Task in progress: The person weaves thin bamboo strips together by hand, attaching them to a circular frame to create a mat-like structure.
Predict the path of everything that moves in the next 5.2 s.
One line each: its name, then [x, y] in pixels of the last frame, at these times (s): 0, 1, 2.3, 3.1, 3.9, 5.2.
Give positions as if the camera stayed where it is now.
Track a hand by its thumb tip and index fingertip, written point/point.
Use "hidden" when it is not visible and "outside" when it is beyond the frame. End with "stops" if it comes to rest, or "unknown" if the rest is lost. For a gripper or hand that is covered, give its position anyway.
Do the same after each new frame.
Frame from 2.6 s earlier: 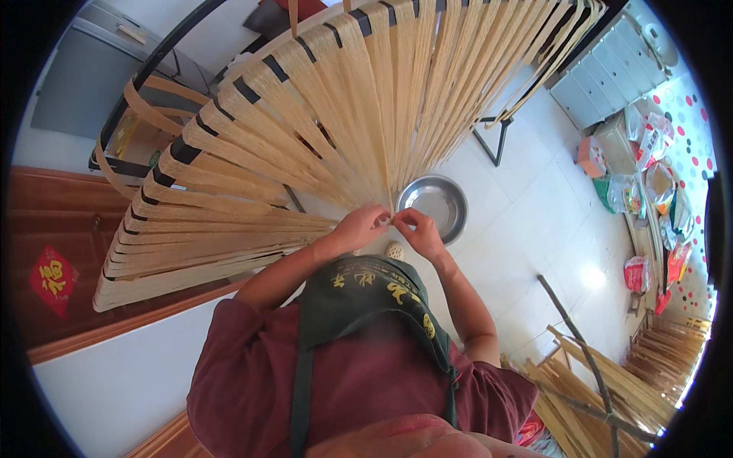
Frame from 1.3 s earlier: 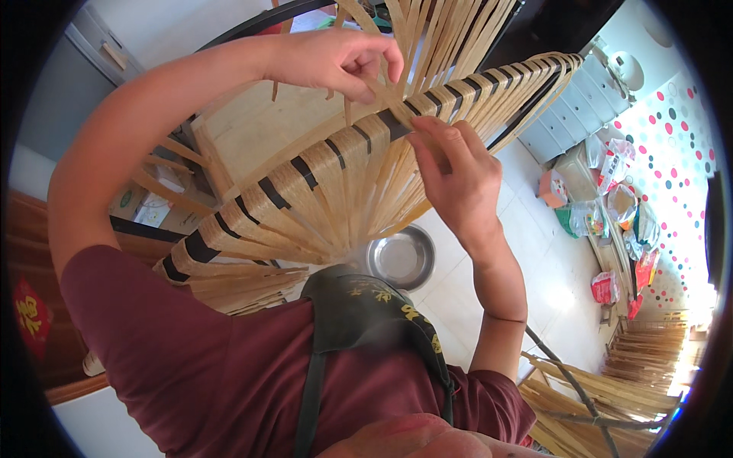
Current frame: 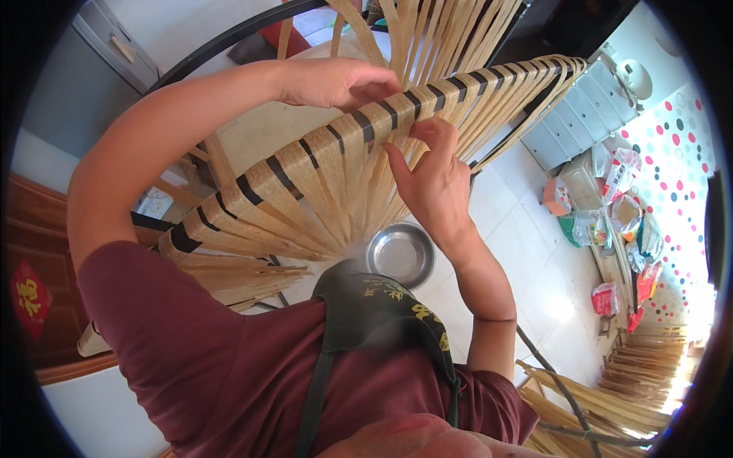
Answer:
thin tan strip: [403, 132] [410, 142] [431, 121] [415, 130] [415, 130] hidden
left hand: [373, 118]/[398, 104] [389, 85]/[384, 102] [410, 81]/[404, 97] [408, 89]/[427, 77] [435, 79]/[440, 79] [452, 70]/[462, 67]
right hand: [392, 148]/[425, 125] [424, 132]/[405, 139] [440, 120]/[422, 131] [449, 116]/[464, 95] [461, 116]/[473, 105] [478, 105]/[497, 95]

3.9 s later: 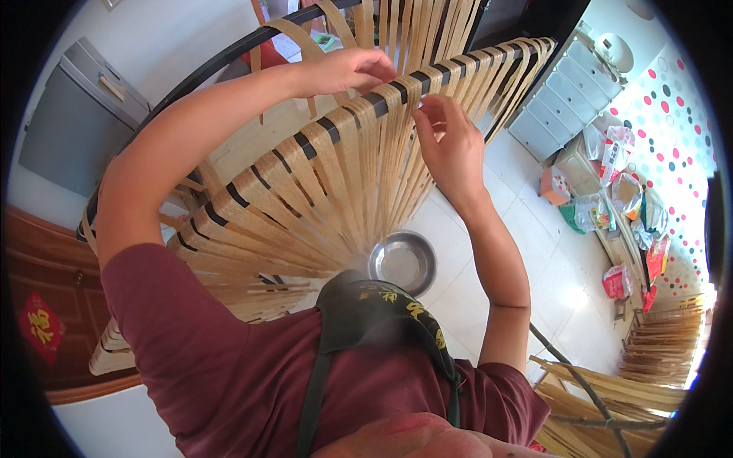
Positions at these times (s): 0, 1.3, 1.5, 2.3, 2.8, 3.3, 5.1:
left hand: [387, 85]/[394, 84] [404, 73]/[417, 68] [413, 89]/[427, 75] [407, 59]/[406, 70] [416, 66]/[427, 68] [428, 64]/[435, 61] [444, 48]/[444, 59]
right hand: [414, 116]/[425, 103] [433, 103]/[452, 89] [425, 101]/[450, 77] [448, 84]/[431, 92] [447, 96]/[459, 86] [459, 84]/[466, 72] [475, 73]/[460, 81]

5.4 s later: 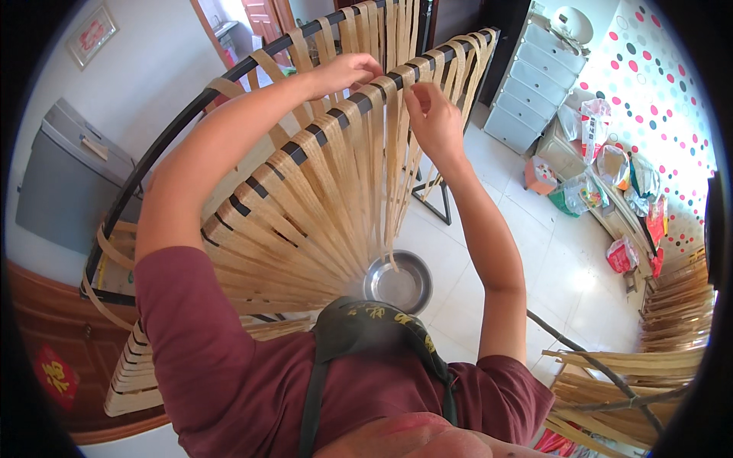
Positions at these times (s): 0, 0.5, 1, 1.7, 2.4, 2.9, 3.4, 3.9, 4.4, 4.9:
thin tan strip: [409, 92] [411, 92] [428, 105] [425, 97] [444, 99] [440, 94] [440, 94] hidden hidden hidden
thin tan strip: hidden hidden hidden hidden [464, 59] [464, 59] [444, 77] [451, 97] stops
left hand: [376, 75]/[383, 77] [381, 73]/[393, 72] [379, 54]/[380, 66] [402, 62]/[414, 68] [396, 43]/[399, 54] [401, 58]/[409, 60] [413, 55]/[423, 53] [410, 47]/[415, 55] [430, 40]/[434, 38] [530, 217]/[528, 218]
right hand: [407, 96]/[414, 91] [414, 91]/[418, 69] [424, 76]/[410, 83] [417, 86]/[435, 64] [434, 66]/[422, 75] [436, 74]/[442, 69] [442, 67]/[443, 52] [443, 61]/[436, 71] [433, 168]/[429, 170] [428, 313]/[429, 315]

